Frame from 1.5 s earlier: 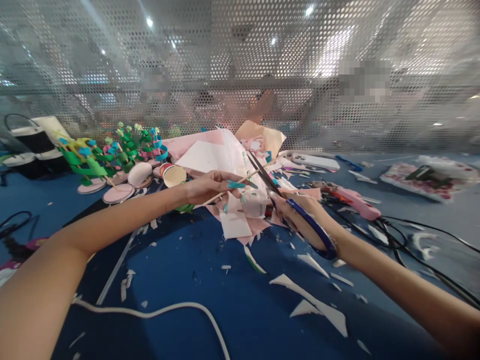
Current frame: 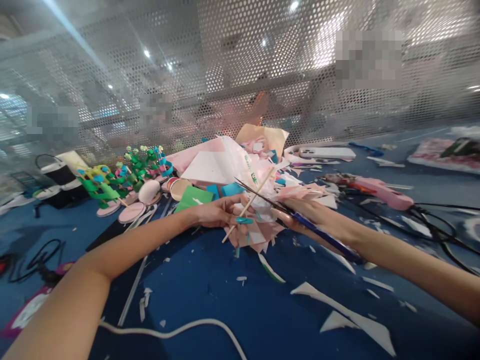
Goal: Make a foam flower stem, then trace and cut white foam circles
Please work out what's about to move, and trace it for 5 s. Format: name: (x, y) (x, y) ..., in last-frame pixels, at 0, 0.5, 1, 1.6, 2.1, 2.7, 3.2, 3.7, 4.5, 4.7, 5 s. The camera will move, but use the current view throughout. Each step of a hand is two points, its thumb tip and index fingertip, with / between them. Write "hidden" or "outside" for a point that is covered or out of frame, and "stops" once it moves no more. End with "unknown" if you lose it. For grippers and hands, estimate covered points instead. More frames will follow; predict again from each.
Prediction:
blue-handled scissors: (293, 215) (291, 214) (290, 213) (288, 216) (300, 214) stops
thin wooden stick: (249, 204) (247, 201) (249, 201) (250, 203) (260, 193) (262, 185) (263, 183) (267, 194) stops
left hand: (238, 221)/(246, 213) (236, 221)/(245, 212) (237, 221)/(250, 211) (240, 222)/(248, 215) (253, 212)/(251, 206) (247, 204)/(256, 199) (250, 197)/(258, 205) (256, 206)/(269, 206) (253, 205)/(268, 203) (253, 208)/(267, 202) (255, 210)/(269, 204)

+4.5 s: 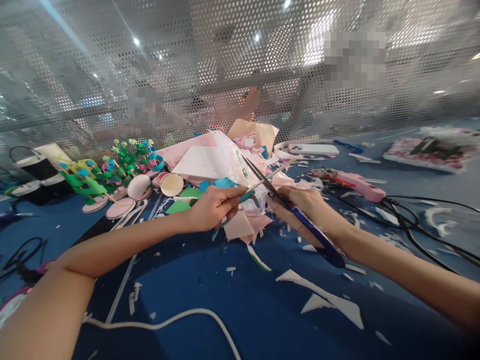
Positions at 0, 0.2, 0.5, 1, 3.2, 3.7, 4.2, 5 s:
blue-handled scissors: (289, 206) (288, 208) (288, 207) hidden (288, 206) hidden hidden (281, 213)
left hand: (242, 198)/(257, 196) (242, 201)/(257, 196) (244, 203)/(258, 198) (196, 157)/(205, 154) (235, 199)/(243, 196) (237, 197)/(247, 198) (240, 201)/(245, 199) (236, 205)/(240, 211)

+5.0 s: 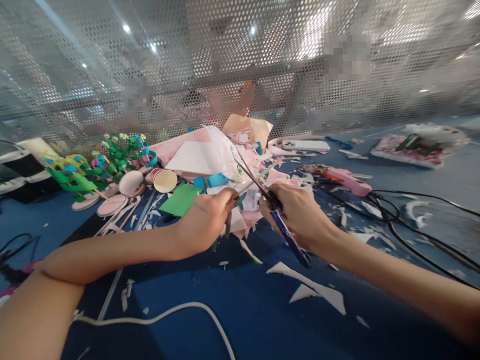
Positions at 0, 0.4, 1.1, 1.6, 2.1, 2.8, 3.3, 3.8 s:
blue-handled scissors: (272, 208) (276, 205) (282, 199) (281, 200) stops
thin wooden stick: (250, 184) (250, 182) (250, 178) (248, 177) (249, 180) (245, 177) (244, 169) (247, 181)
left hand: (229, 200)/(233, 206) (232, 195)/(236, 202) (237, 190)/(247, 194) (233, 191)/(235, 202) (235, 192)/(238, 190) (220, 194)/(232, 178) (218, 187)/(229, 176) (219, 196)/(233, 181)
right hand: (269, 206)/(276, 208) (267, 202)/(276, 208) (258, 196)/(270, 207) (252, 197)/(268, 209) (253, 196)/(265, 207) (254, 198)/(268, 214) (256, 200)/(271, 214) (251, 199)/(263, 209)

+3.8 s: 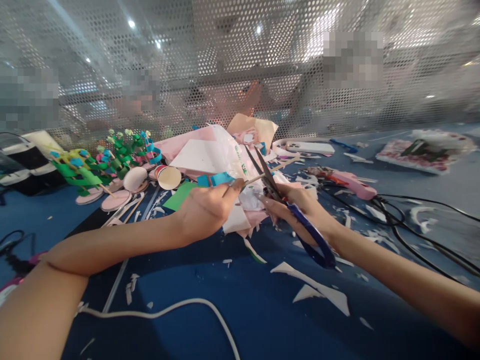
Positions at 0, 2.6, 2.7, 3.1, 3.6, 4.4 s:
thin wooden stick: (255, 180) (257, 184) (257, 186) (257, 190) (256, 192) (257, 184)
left hand: (226, 195)/(240, 180) (242, 198)/(242, 210) (240, 199)/(241, 211) (241, 201)/(240, 217) (239, 202)/(247, 212) (248, 194)/(257, 209)

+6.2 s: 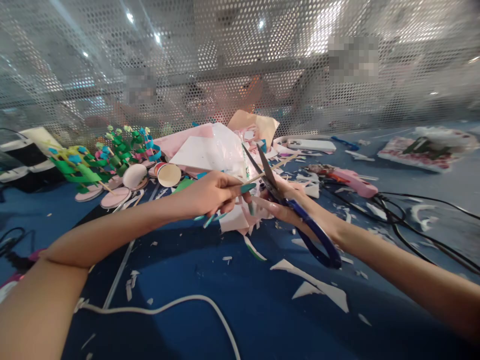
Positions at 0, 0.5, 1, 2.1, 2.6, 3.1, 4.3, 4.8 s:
left hand: (248, 190)/(253, 202) (244, 191)/(250, 202) (242, 192)/(251, 203) (248, 190)/(256, 197) (243, 189)/(243, 207) (242, 195)/(246, 211) (232, 191)/(240, 182) (244, 192)/(241, 204)

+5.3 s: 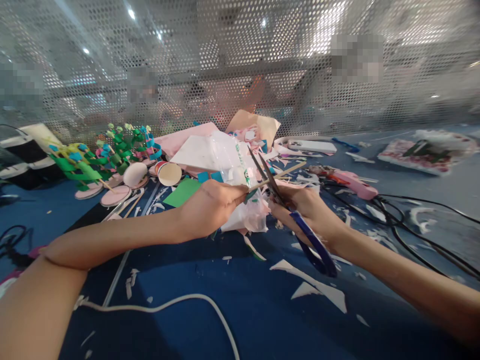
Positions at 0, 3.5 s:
left hand: (244, 197)/(251, 198) (246, 195)/(242, 211)

